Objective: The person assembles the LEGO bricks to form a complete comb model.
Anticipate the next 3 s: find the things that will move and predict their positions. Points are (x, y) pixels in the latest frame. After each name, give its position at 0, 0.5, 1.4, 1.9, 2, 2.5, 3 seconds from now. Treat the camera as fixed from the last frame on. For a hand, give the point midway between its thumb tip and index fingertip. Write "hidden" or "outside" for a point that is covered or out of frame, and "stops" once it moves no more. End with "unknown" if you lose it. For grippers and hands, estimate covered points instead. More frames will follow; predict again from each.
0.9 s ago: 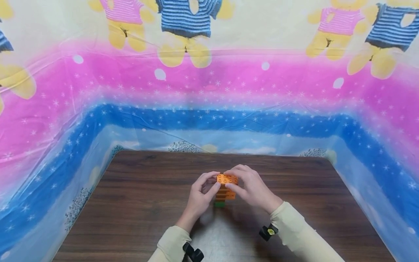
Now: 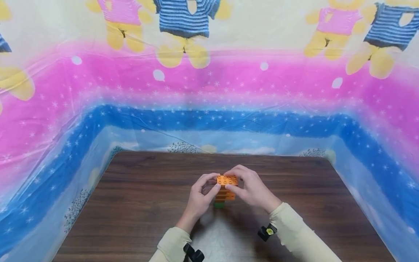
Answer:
right hand: (220, 179) (220, 178) (222, 185) (223, 186) (223, 185) (226, 176) (227, 174)

